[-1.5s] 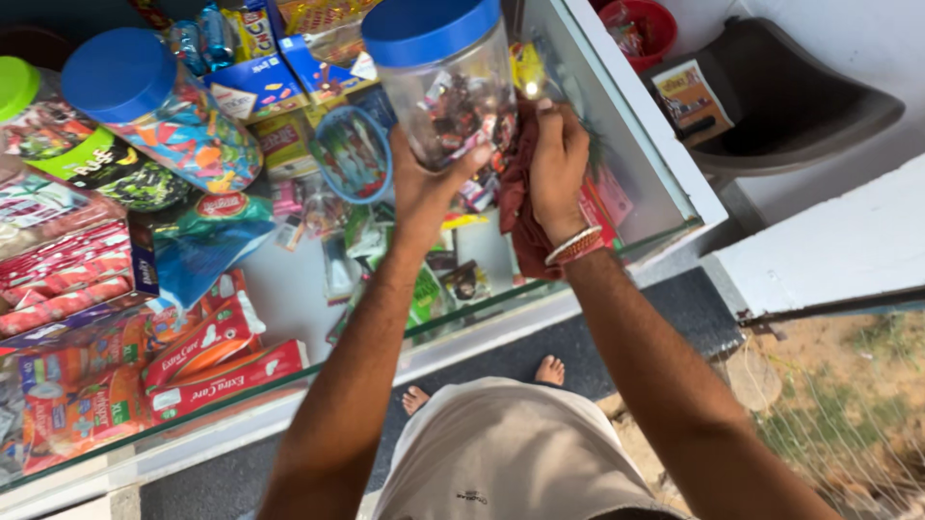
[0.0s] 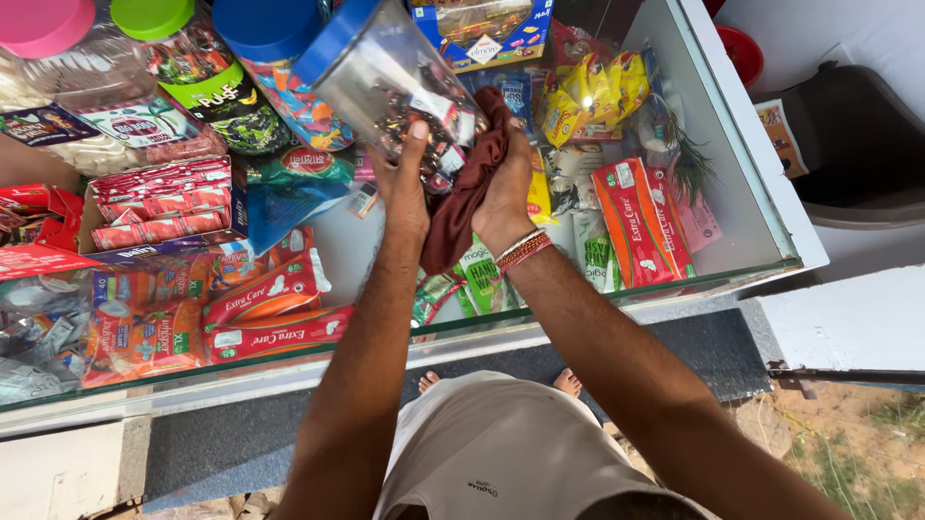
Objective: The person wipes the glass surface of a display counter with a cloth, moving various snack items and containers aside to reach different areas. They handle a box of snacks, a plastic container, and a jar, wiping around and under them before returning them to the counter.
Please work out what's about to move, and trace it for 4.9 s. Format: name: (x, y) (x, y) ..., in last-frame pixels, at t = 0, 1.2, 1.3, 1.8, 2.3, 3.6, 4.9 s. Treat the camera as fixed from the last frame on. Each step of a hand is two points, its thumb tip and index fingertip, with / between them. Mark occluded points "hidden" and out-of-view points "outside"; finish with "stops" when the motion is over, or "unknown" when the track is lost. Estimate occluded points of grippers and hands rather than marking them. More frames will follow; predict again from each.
clear blue-lidded jar of dark candies: (393, 90) (436, 94) (432, 93) (407, 99) (371, 125) (441, 135) (542, 121)
maroon cloth: (465, 195) (492, 208) (481, 201) (482, 220) (457, 226) (534, 245) (621, 229)
left hand: (421, 128)/(384, 104) (445, 116)/(416, 72) (434, 110)/(408, 71) (447, 122)/(372, 82) (412, 153)/(321, 114) (480, 170)/(402, 129) (575, 159)/(515, 112)
right hand: (513, 121)/(482, 94) (532, 101)/(505, 91) (518, 96)/(484, 87) (499, 155)/(487, 153) (412, 260)/(401, 227) (483, 253)/(481, 215) (569, 228)/(573, 192)

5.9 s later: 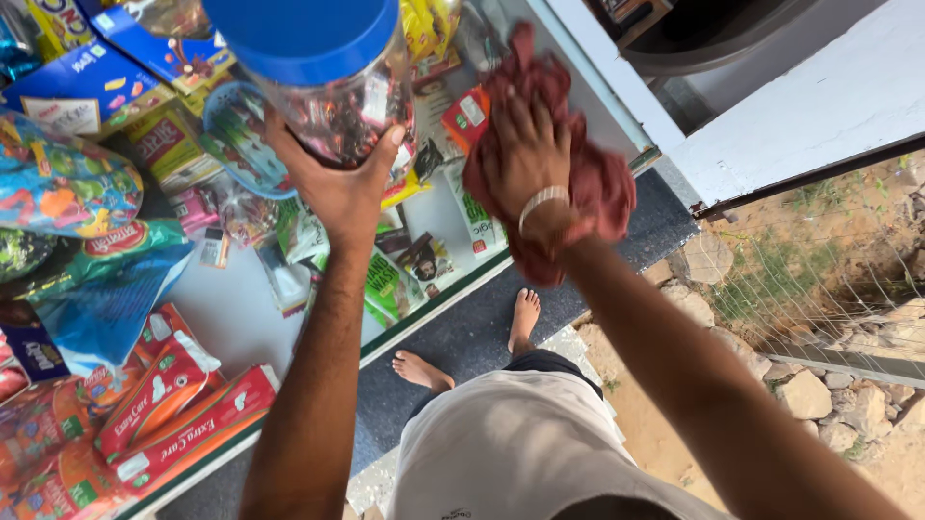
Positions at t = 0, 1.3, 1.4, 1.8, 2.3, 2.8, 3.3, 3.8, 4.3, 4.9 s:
clear blue-lidded jar of dark candies: (327, 69) (321, 43) (318, 42) (313, 16) (312, 18) (424, 21) (472, 56) (467, 68) (367, 72) (419, 81)
maroon cloth: (552, 162) (525, 104) (559, 116) (461, 209) (512, 58) (610, 128) (654, 203) (606, 214) (513, 233) (558, 177)
left hand: (400, 130)/(285, 98) (406, 117)/(296, 85) (403, 116)/(293, 83) (402, 101)/(280, 66) (402, 105)/(286, 70) (491, 113)/(389, 61) (530, 132)/(433, 72) (527, 137)/(420, 78) (455, 132)/(331, 94) (487, 143)/(382, 99)
right hand: (484, 144)/(493, 95) (471, 55)/(489, 19) (508, 70)/(531, 35) (366, 203)/(368, 148) (463, 10)/outside (601, 67)/(633, 45) (632, 156)/(674, 135) (535, 195)/(551, 156) (469, 238)/(460, 200) (512, 169)/(507, 137)

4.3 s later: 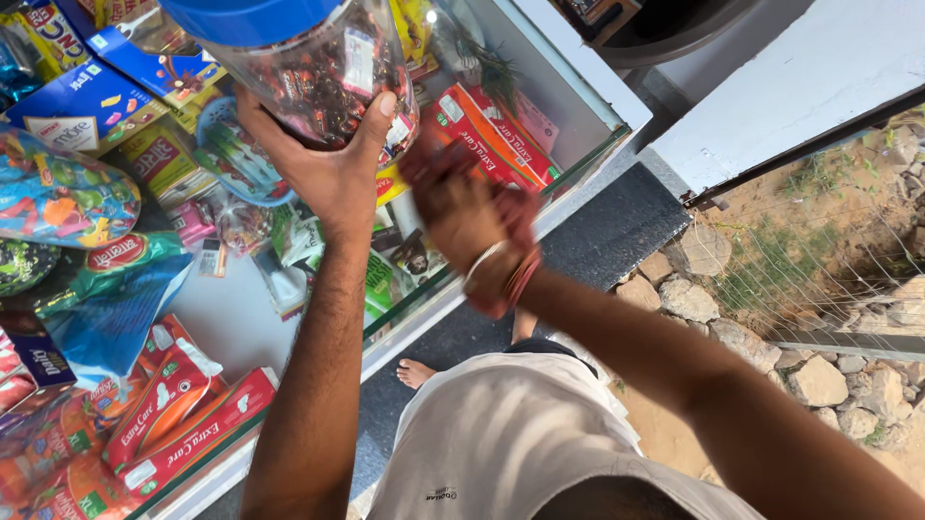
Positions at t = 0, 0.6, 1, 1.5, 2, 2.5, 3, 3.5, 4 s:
clear blue-lidded jar of dark candies: (296, 51) (347, 55) (397, 47) (433, 50) (328, 54) (201, 122) (49, 126) (51, 124) (42, 126)
maroon cloth: (480, 209) (516, 149) (577, 110) (562, 140) (570, 225) (400, 261) (283, 235) (267, 227) (260, 225)
left hand: (390, 101)/(267, 76) (423, 108)/(316, 77) (465, 98)/(368, 61) (490, 111)/(394, 68) (407, 120)/(303, 88) (289, 189)/(168, 165) (169, 180)/(43, 189) (153, 170)/(10, 190) (144, 175)/(14, 194)
right hand: (438, 219)/(425, 183) (471, 146)/(462, 116) (540, 66)/(541, 48) (506, 126)/(505, 100) (578, 163)/(591, 164) (304, 222)/(297, 98) (185, 215)/(165, 118) (182, 189)/(174, 117) (177, 194)/(153, 107)

